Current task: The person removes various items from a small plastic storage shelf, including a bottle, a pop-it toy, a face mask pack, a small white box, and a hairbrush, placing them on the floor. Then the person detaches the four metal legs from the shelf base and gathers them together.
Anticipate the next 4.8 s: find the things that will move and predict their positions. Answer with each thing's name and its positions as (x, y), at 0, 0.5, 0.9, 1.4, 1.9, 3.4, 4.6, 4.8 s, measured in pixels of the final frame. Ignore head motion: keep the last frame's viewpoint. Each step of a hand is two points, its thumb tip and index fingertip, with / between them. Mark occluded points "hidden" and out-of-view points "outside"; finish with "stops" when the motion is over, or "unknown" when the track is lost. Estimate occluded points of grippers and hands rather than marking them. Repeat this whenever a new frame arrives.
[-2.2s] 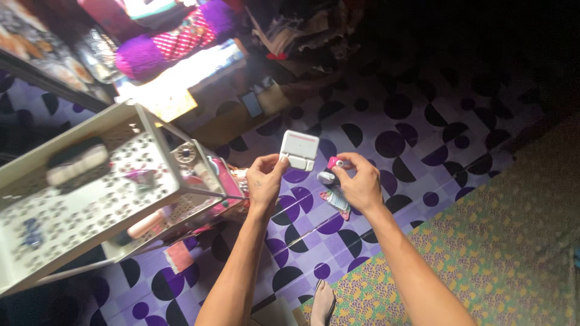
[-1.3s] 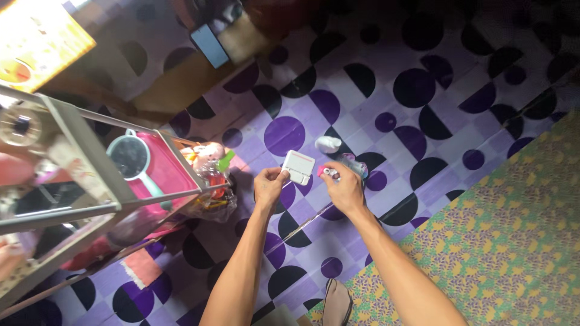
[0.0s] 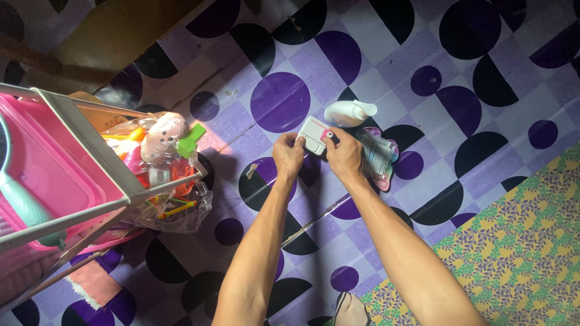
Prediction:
small pink bottle: (328, 136) (326, 135) (314, 138) stops
left hand: (301, 137)/(295, 136) (301, 136)/(294, 132) (304, 137)/(298, 130) (297, 144)/(287, 132) (239, 196)/(227, 175) unknown
right hand: (324, 137)/(331, 126) (326, 143)/(332, 133) (323, 150)/(331, 137) (316, 155)/(326, 136) (276, 215)/(290, 177) unknown

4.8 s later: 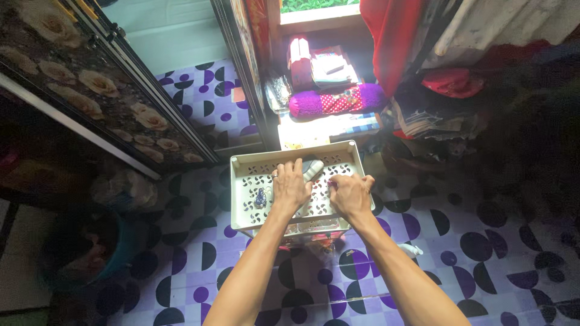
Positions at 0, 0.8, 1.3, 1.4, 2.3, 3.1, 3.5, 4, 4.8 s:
black and cream hairbrush: (310, 169) (357, 156) (396, 182) (395, 188) (373, 230) (371, 237) (365, 241) stops
small purple bottle: (332, 183) (369, 176) (411, 207) (412, 211) (388, 245) (384, 250) stops
left hand: (311, 185)/(298, 162) (358, 176)/(348, 151) (399, 196)/(394, 174) (398, 200)/(393, 179) (379, 231)/(374, 219) (377, 238)/(374, 228) (377, 239)/(374, 228) (382, 232)/(381, 219) (399, 226)/(391, 205)
right hand: (330, 187)/(330, 183) (371, 179)/(373, 175) (414, 202)/(417, 199) (415, 206)/(418, 203) (394, 235)/(396, 232) (393, 238)/(393, 238) (392, 241)/(394, 239) (392, 236)/(398, 230) (397, 231)/(408, 212)

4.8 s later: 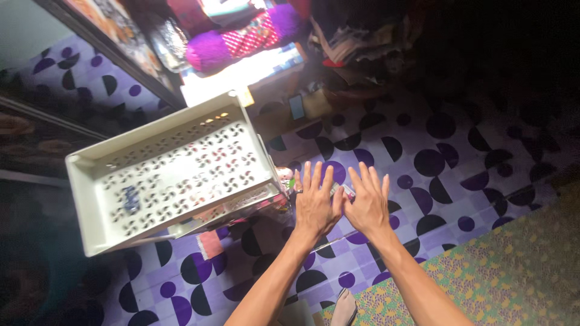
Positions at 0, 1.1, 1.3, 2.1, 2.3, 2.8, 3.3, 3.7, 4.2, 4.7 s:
small blue hair clip: (131, 198) (131, 198) (131, 198) (131, 198) (141, 194) (157, 190) (222, 192) (315, 185) (378, 198) hidden
left hand: (341, 191)/(329, 167) (224, 199)/(210, 178) (203, 203)/(188, 183) (158, 198)/(155, 192) (167, 196)/(163, 193) (175, 188)/(179, 183) (231, 190)/(231, 172) (303, 186)/(308, 168) (350, 189)/(358, 175) (354, 196)/(361, 180)
right hand: (343, 193)/(351, 168) (247, 190)/(250, 158) (230, 191)/(232, 161) (173, 191)/(174, 184) (178, 190)/(180, 184) (195, 192)/(188, 169) (250, 188)/(248, 180) (324, 187)/(324, 180) (377, 204)/(379, 200) (379, 205)/(384, 197)

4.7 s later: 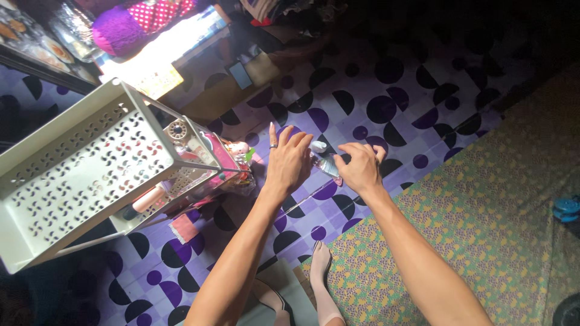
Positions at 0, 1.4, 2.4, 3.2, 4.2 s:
left hand: (307, 153)/(311, 136) (198, 200)/(193, 179) (197, 193)/(188, 178) (198, 179)/(195, 170) (199, 185)/(200, 165)
right hand: (335, 157)/(340, 149) (210, 186)/(214, 170) (208, 188)/(206, 176) (210, 172)/(207, 163) (220, 166)/(224, 173)

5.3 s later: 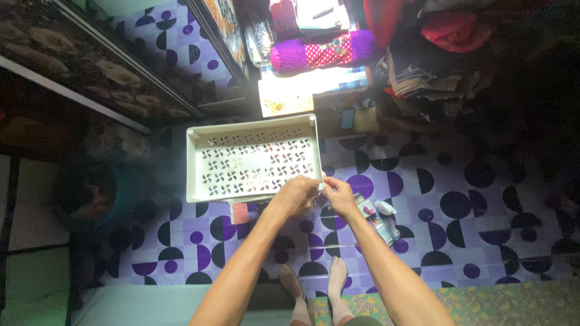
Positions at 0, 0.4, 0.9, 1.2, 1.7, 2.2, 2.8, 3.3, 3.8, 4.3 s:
white perforated shelf tray: (255, 159) (255, 159) (253, 154) (254, 155) (254, 155) (253, 156) (252, 158) (248, 158) (234, 166) (234, 166)
left hand: (312, 195)/(317, 189) (301, 198)/(305, 192) (314, 194)/(318, 185) (314, 201)/(319, 189) (314, 201)/(318, 193) (313, 203)/(318, 194) (312, 206)/(318, 197) (308, 207)/(315, 199) (303, 187)/(306, 180) (317, 167)/(311, 158)
right hand: (321, 185)/(317, 180) (323, 192)/(316, 183) (327, 188)/(318, 182) (327, 190)/(319, 184) (331, 194)/(322, 186) (328, 194)/(318, 185) (330, 198)/(319, 189) (326, 200)/(316, 192) (329, 183)/(320, 180) (331, 155)/(325, 153)

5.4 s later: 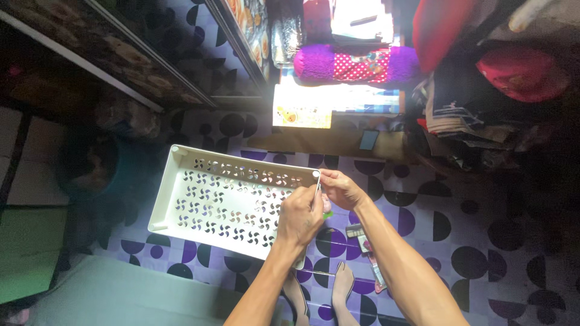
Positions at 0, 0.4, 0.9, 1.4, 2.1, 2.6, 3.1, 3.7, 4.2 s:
white perforated shelf tray: (236, 201) (237, 200) (233, 202) (208, 219) (208, 219) (208, 219) (208, 219) (259, 208) (257, 209)
left hand: (319, 194)/(320, 196) (322, 193)/(321, 196) (320, 196)/(319, 199) (299, 214)/(297, 206) (219, 239)/(221, 232) (199, 236)/(200, 226) (177, 240)/(185, 229) (179, 229)/(196, 222) (179, 229)/(192, 225)
right hand: (322, 177)/(310, 177) (322, 177)/(312, 176) (322, 177)/(313, 176) (319, 187)/(310, 177) (304, 227)/(305, 216) (262, 236)/(264, 226) (214, 241)/(213, 233) (217, 241)/(217, 223) (208, 241)/(212, 226)

